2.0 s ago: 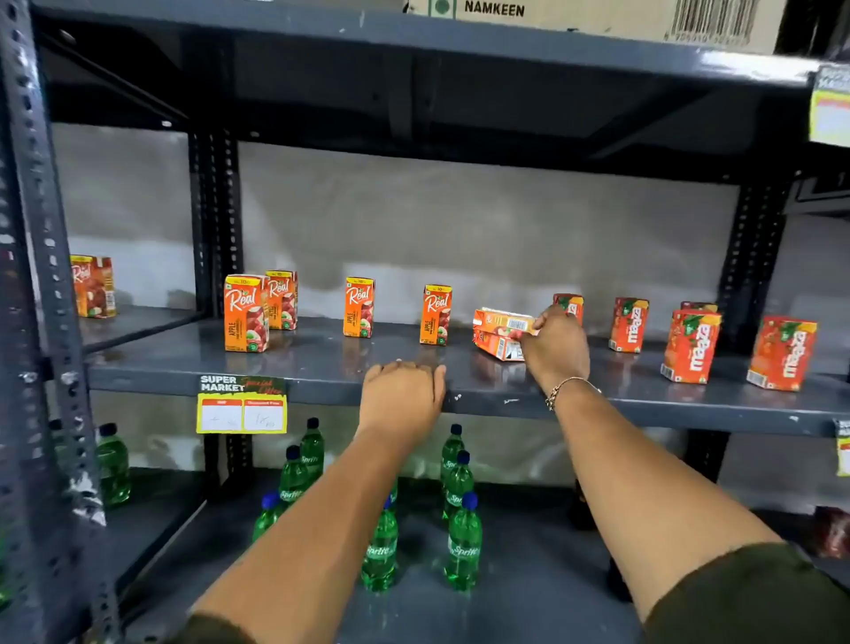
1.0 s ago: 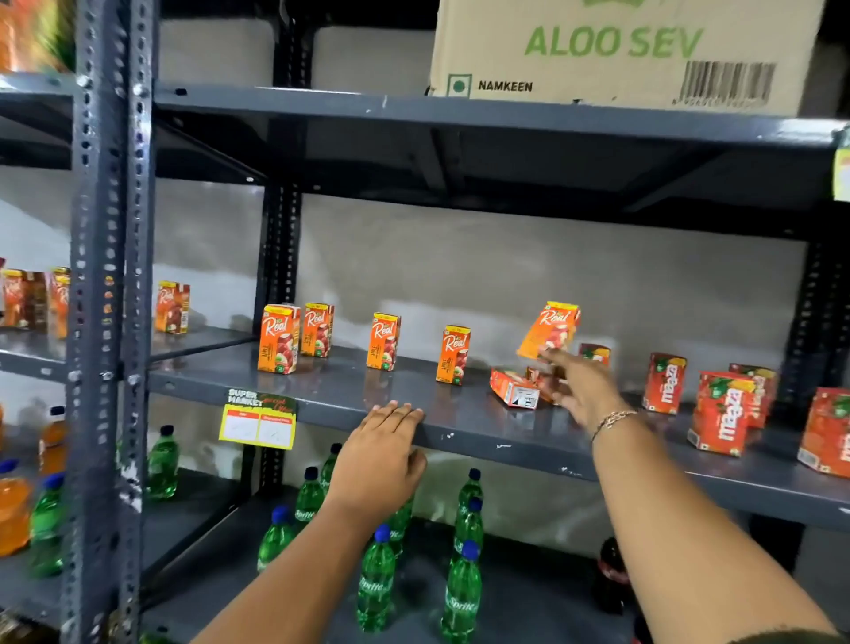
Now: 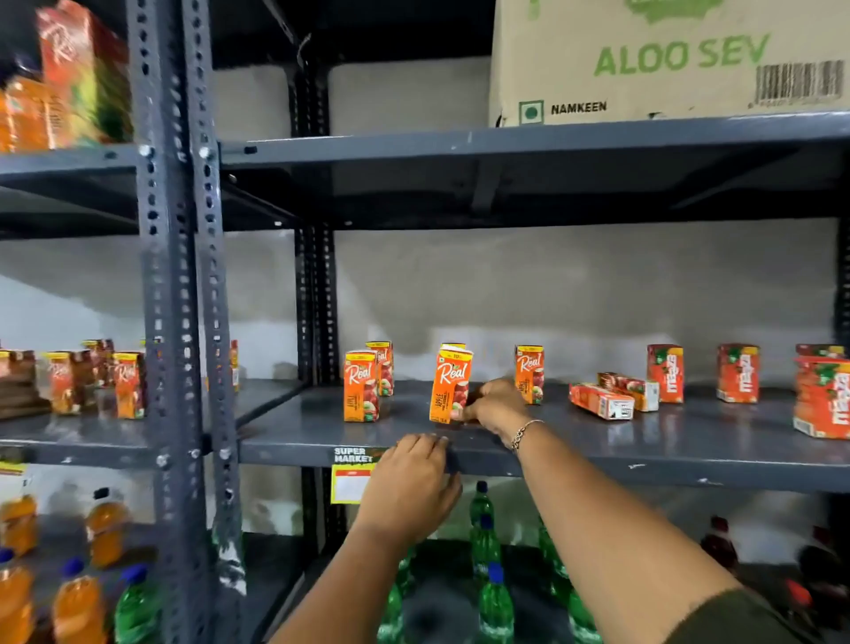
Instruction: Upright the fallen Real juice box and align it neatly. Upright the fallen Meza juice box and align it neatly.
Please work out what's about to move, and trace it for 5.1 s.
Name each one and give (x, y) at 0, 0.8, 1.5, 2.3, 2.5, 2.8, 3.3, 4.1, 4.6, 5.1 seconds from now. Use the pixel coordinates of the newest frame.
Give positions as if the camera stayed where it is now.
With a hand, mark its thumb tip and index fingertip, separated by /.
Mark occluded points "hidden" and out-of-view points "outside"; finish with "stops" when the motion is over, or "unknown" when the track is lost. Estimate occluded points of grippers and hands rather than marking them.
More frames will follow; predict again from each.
orange Real juice box: (630, 390) (630, 390) (630, 390) (629, 391) (624, 392) (628, 386) (588, 363) (533, 389) stops
left hand: (462, 465)/(449, 428) (447, 495)/(438, 462) (446, 476)/(433, 457) (584, 477)/(565, 461) (585, 475)/(565, 464) (582, 472)/(565, 460) (582, 490)/(562, 462) (526, 486)/(511, 456) (529, 486)/(510, 461) (665, 478)/(642, 483)
right hand: (456, 414)/(463, 412) (448, 409)/(462, 414) (642, 406)/(626, 407) (659, 380)/(662, 385) (637, 381)/(650, 393) (642, 376)/(659, 390) (600, 397)/(600, 383) (539, 413)/(540, 402) (541, 415)/(542, 400) (658, 409)/(668, 413)

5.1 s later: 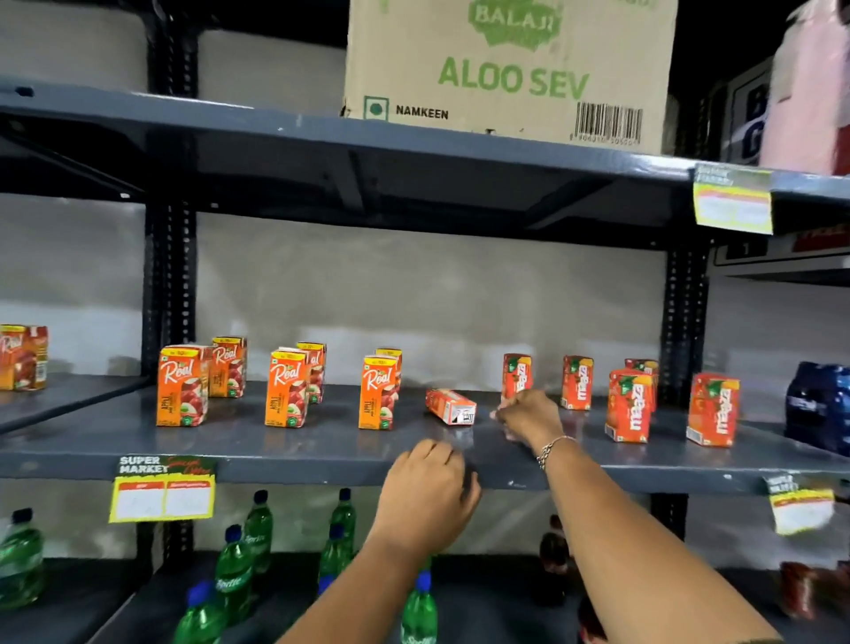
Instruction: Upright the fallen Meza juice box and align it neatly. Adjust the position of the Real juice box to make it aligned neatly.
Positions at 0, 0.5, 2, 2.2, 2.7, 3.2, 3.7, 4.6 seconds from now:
red Maaza juice box: (450, 406) (455, 405) (560, 403) (544, 403) stops
left hand: (472, 480)/(455, 485) (472, 477)/(465, 471) (560, 485)/(538, 482) (556, 476)/(535, 478) (558, 470)/(544, 474) (562, 472)/(544, 478) (566, 470)/(551, 468) (272, 422)/(274, 410)
right hand: (493, 413)/(499, 417) (458, 396)/(475, 407) (565, 434)/(570, 426) (547, 430)/(549, 421) (540, 428)/(546, 419) (547, 428)/(554, 422) (556, 434)/(569, 422) (393, 436)/(403, 405)

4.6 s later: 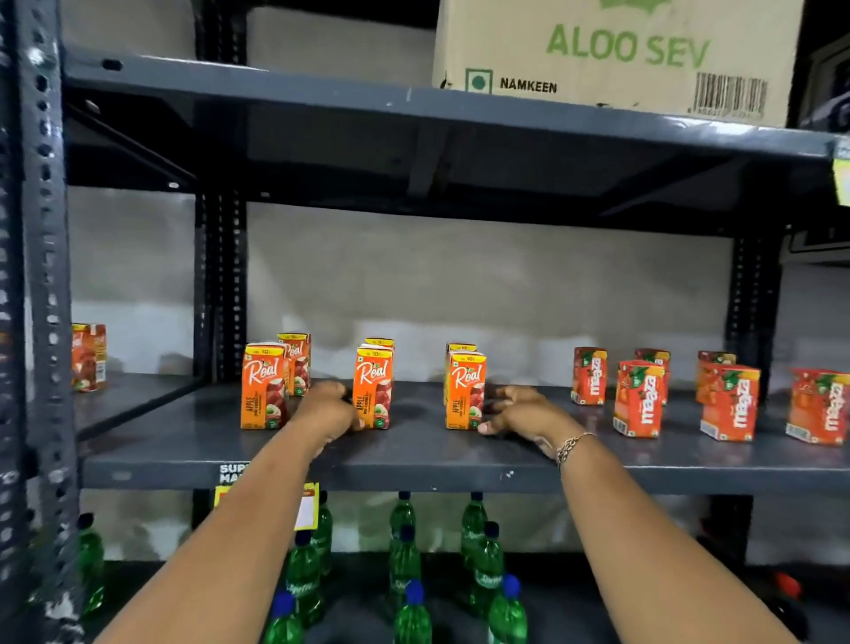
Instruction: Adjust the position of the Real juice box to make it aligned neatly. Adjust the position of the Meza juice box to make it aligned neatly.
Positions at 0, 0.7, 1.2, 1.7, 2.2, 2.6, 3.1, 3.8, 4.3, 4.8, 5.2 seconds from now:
left hand: (358, 425)/(358, 412) (372, 421)/(366, 412) (364, 424)/(358, 413) (303, 419)/(304, 413) (266, 418)/(264, 403) (266, 414)/(264, 400) (264, 415)/(266, 406) (262, 423)/(266, 414) (270, 362)/(265, 350) (582, 422)/(573, 407) (648, 430)/(619, 403)
right hand: (482, 438)/(483, 404) (470, 432)/(472, 411) (467, 434)/(471, 410) (392, 416)/(413, 422) (372, 431)/(375, 410) (377, 428)/(376, 408) (367, 426)/(375, 407) (366, 431)/(380, 404) (464, 398)/(463, 405) (646, 407)/(640, 410) (759, 419)/(779, 401)

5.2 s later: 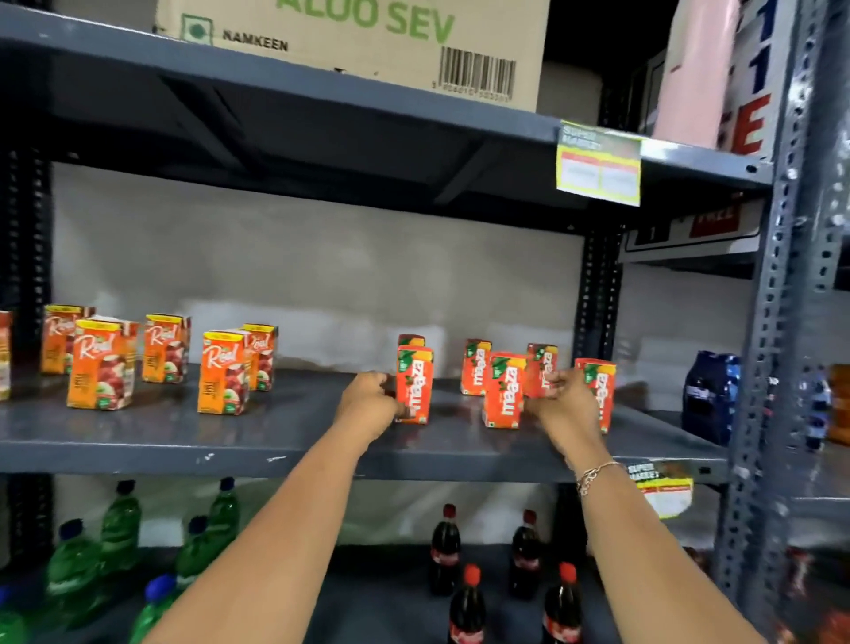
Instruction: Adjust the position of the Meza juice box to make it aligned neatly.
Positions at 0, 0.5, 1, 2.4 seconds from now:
left hand: (408, 415)/(396, 388) (416, 415)/(399, 402) stops
right hand: (515, 405)/(536, 388) (508, 420)/(510, 402) (506, 420)/(511, 403) (500, 423)/(504, 409)

